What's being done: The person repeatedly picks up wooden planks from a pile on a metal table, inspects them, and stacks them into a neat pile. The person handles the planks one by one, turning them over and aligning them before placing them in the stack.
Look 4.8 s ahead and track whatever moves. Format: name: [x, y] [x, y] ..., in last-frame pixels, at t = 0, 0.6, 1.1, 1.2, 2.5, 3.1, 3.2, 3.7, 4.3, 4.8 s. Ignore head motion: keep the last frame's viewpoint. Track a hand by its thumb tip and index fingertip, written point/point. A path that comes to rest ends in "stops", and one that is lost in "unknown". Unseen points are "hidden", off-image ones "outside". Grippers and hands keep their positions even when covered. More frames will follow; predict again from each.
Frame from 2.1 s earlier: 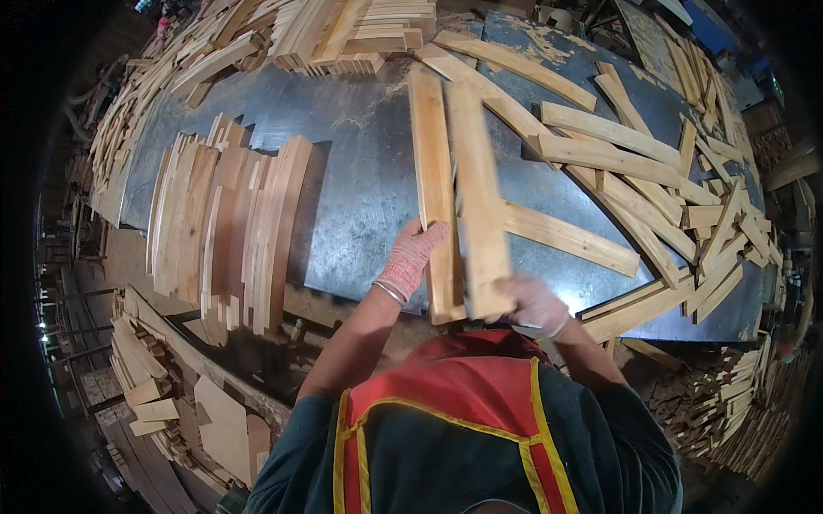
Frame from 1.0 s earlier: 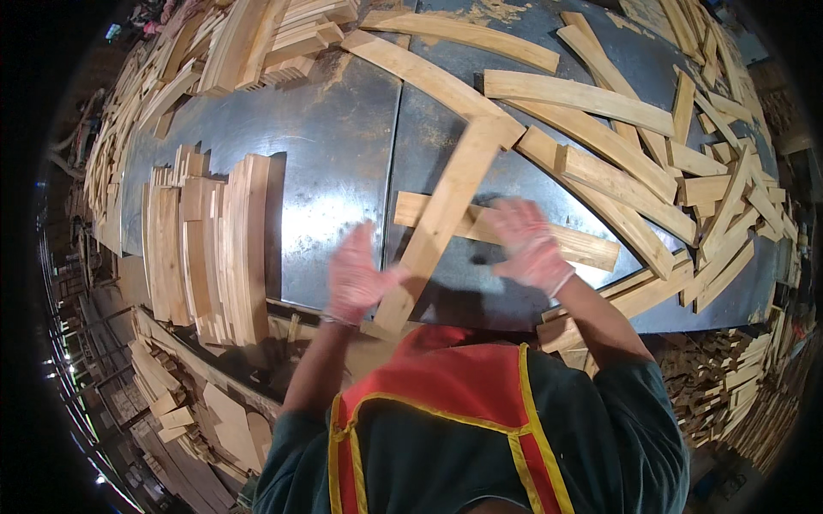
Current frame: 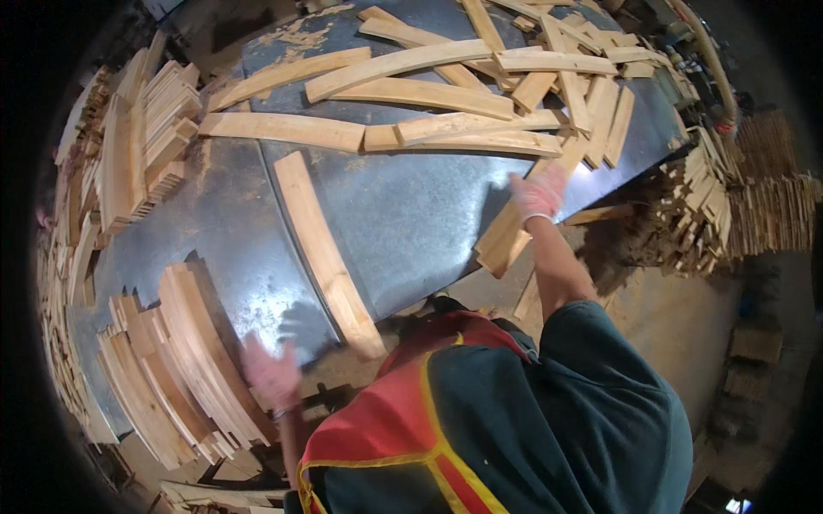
wooden plank: [324, 257] [274, 281] [299, 319] [259, 291] [210, 314] hidden hidden hidden hidden hidden
wooden plank: [534, 206] [387, 273] [286, 248] [251, 255] [203, 320] hidden hidden hidden hidden hidden
wooden plank: [283, 127] [283, 127] [283, 127] [283, 127] [283, 127] [283, 127] [283, 127] [283, 127] [270, 195] [269, 188]
wooden plank: [289, 72] [289, 72] [289, 72] [289, 72] [289, 72] [289, 72] [289, 72] [289, 72] [286, 70] [294, 158]
wooden plank: [396, 64] [396, 64] [396, 64] [396, 64] [362, 61] [220, 282] [213, 298] [225, 327] stops
wooden plank: [556, 62] [556, 62] [556, 62] [556, 62] [276, 200] [198, 348] [201, 360] [245, 371] [204, 375] [204, 375]
left hand: [283, 343]/[247, 330] [292, 323]/[291, 310] [310, 337]/[300, 322] [289, 343]/[283, 333] [306, 255]/[309, 252] [243, 363]/[225, 354] [239, 370]/[224, 360] [239, 396]/[230, 391] [294, 261]/[309, 252] [320, 251]/[319, 245]
right hand: [515, 176]/[554, 163] [410, 281]/[406, 275] [320, 316]/[309, 315] [340, 242]/[335, 222] [399, 79]/[388, 53] [255, 322]/[262, 303] [225, 331]/[242, 334] [273, 322]/[245, 305] [328, 89]/[335, 58] [345, 216]/[342, 222]

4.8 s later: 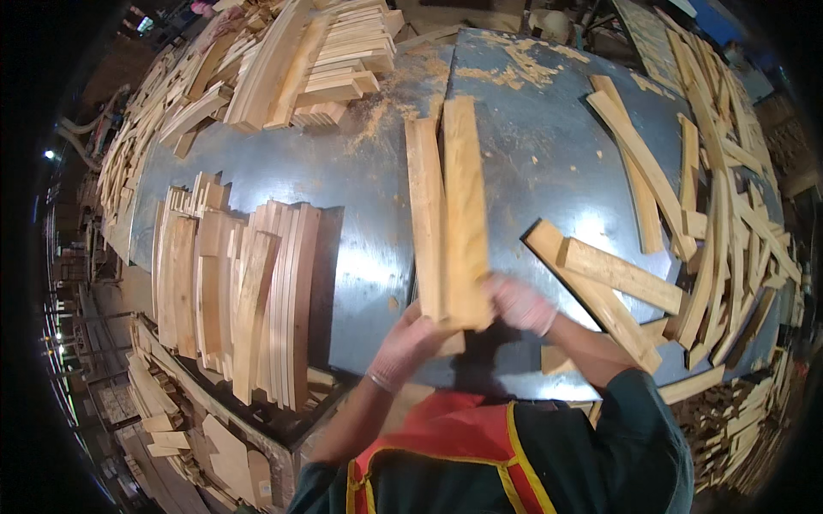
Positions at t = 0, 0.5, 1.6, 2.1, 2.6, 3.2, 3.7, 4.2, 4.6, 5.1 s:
wooden plank: [426, 225] [301, 296] [325, 327] hidden hidden hidden hidden hidden hidden hidden
wooden plank: [465, 208] [318, 293] [337, 326] hidden hidden hidden hidden hidden hidden hidden
wooden plank: [592, 296] [592, 296] [605, 270] [506, 333] [334, 316] [346, 322] hidden hidden hidden hidden
wooden plank: [620, 274] [634, 282] [501, 278] [326, 310] hidden hidden hidden hidden hidden hidden
wooden plank: [572, 355] [572, 355] [572, 355] [572, 355] [605, 333] [553, 257] [339, 317] [331, 308] hidden hidden
wooden planks: hidden hidden hidden hidden [695, 247] [671, 225] [551, 306] [370, 317] [346, 300] [383, 313]
wooden plank: hidden hidden hidden hidden hidden hidden hidden hidden [695, 214] [598, 200]
left hand: [438, 316]/[438, 301] [310, 365]/[289, 356] [515, 295]/[507, 279] [384, 334]/[353, 301] [325, 357]/[306, 337] [539, 314]/[542, 302] [344, 368]/[329, 347] [360, 358]/[349, 346] [359, 367]/[331, 340] [568, 287]/[565, 270]
right hand: [478, 290]/[470, 286] [590, 310]/[622, 269] [604, 306]/[620, 260] [522, 321]/[508, 311] [613, 355]/[626, 310] [667, 275]/[694, 231] [566, 291]/[547, 264] [438, 319]/[454, 281] [663, 209]/[676, 180] [620, 152]/[612, 130]

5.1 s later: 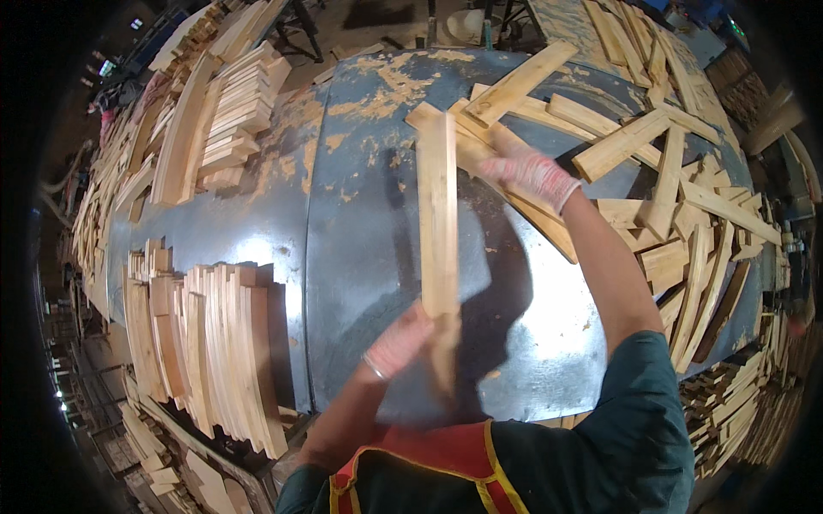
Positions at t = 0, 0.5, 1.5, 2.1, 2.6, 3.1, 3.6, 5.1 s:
wooden plank: [438, 231] [287, 331] [276, 361] [276, 361] hidden hidden hidden hidden
wooden plank: [508, 173] [463, 288] [262, 365] hidden hidden hidden hidden hidden
wooden planks: [495, 180] [495, 180] [474, 202] [417, 221] [317, 343] [263, 376] [270, 374] [278, 359]
left hand: [437, 323]/[448, 300] [302, 375]/[294, 361] [378, 346]/[346, 313] [421, 311]/[389, 277] [358, 403]/[344, 378] [307, 407]/[273, 390] [226, 359]/[226, 359] [438, 364]/[430, 356]
right hand: [479, 164]/[487, 136] [465, 310]/[469, 285] [506, 252]/[514, 205] [617, 218]/[619, 185] [352, 359]/[369, 334] [263, 269]/[265, 247] [295, 373]/[313, 347] [568, 312]/[547, 260]

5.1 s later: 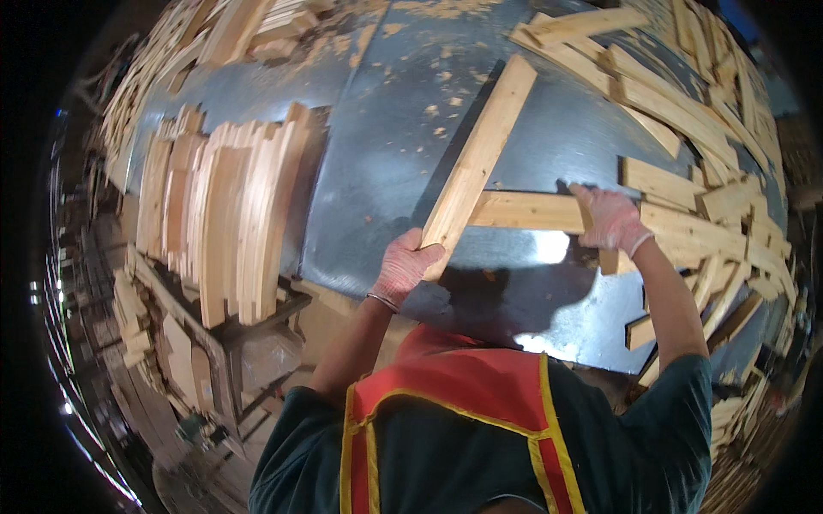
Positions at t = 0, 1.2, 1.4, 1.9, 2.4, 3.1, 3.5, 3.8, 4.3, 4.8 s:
wooden plank: [478, 161] [270, 228] hidden hidden hidden hidden hidden hidden hidden hidden
wooden plank: [547, 212] [321, 189] [291, 196] [281, 190] hidden hidden hidden hidden hidden hidden
wooden plank: hidden hidden hidden [627, 241] [658, 251] [658, 251] [658, 251] [658, 251] [648, 265] [502, 220]
wooden plank: hidden hidden hidden hidden [470, 259] [424, 226] [311, 180] [289, 176] hidden hidden
wooden plank: hidden hidden hidden [690, 333] [680, 329] [452, 211] [326, 187] [300, 187] hidden hidden
wooden plank: hidden hidden hidden hidden hidden [621, 318] [650, 338] [685, 367] stops
wooden plank: hidden hidden hidden hidden [713, 317] [713, 317] [713, 317] [718, 319] [688, 317] [505, 243]
left hand: [438, 251]/[432, 243] [312, 274]/[326, 266] [284, 255]/[289, 249] [228, 253]/[205, 221] [434, 282]/[443, 238] [446, 203]/[432, 190] [306, 219]/[287, 196] [350, 191]/[330, 154] [577, 283]/[571, 261] [455, 299]/[457, 283]
right hand: [582, 242]/[575, 184] [316, 192]/[321, 181] [332, 236]/[347, 204] [580, 257]/[587, 221] [694, 302]/[712, 309] [413, 325]/[434, 286] [605, 321]/[617, 309] [674, 333]/[687, 339] [647, 322]/[660, 313] [447, 331]/[480, 294]

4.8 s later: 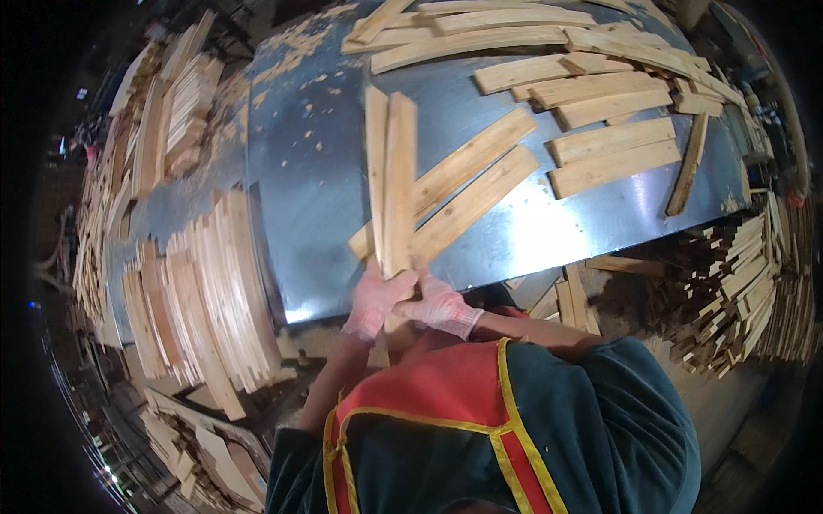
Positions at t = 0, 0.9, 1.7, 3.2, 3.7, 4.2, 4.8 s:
wooden plank: [378, 180] [255, 274] hidden hidden hidden hidden hidden
wooden plank: [469, 208] [458, 219] [260, 281] hidden hidden hidden hidden
wooden plank: [400, 199] [266, 287] hidden hidden hidden hidden hidden
wooden plank: hidden [494, 58] [402, 143] hidden hidden hidden hidden
wooden plank: hidden [432, 54] [432, 54] [335, 260] [278, 272] hidden hidden
wooden plank: hidden hidden hidden hidden [460, 62] [448, 131] [381, 176]
left hand: [397, 275]/[394, 262] [424, 280]/[403, 251] [388, 234]/[367, 220] [234, 374]/[205, 367] [227, 361]/[199, 350] [410, 248]/[385, 193] [377, 265]/[377, 249]
right hand: [403, 305]/[419, 260] [537, 62]/[524, 37] [424, 236]/[423, 229] [296, 282]/[314, 268] [393, 134]/[392, 105] [480, 94]/[469, 71] [544, 86]/[534, 69]

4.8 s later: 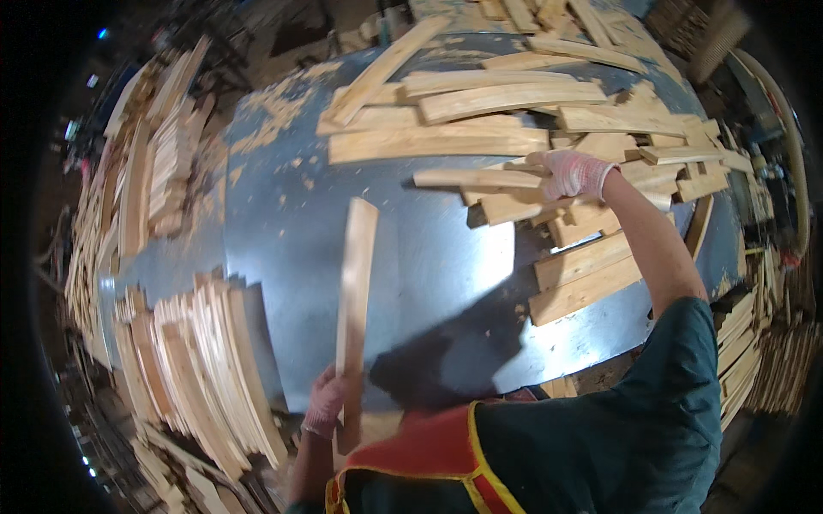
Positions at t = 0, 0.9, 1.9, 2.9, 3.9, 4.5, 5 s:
wooden plank: [354, 308] [252, 376] hidden hidden hidden hidden hidden
wooden plank: [495, 180] [311, 299] [256, 371] hidden hidden hidden hidden
wooden plank: hidden [491, 267] [268, 369] [301, 366] hidden hidden hidden
wooden plank: hidden hidden hidden [583, 202] [267, 359] [275, 374] [275, 374]
wooden plank: hidden hidden hidden [664, 245] [499, 106] hidden hidden
wooden plank: hidden hidden hidden hidden hidden [517, 156] [481, 224]
left hand: [352, 380]/[353, 359] [327, 374]/[292, 355] [306, 384]/[295, 371] [528, 254]/[517, 236] [290, 423]/[265, 414] [416, 362]/[397, 326] [460, 305]/[435, 265]
right hand: [540, 196]/[533, 168] [486, 240]/[471, 194] [302, 327]/[306, 316] [629, 289]/[626, 275] [500, 203]/[491, 187] [560, 163]/[551, 141] [627, 180]/[654, 171]

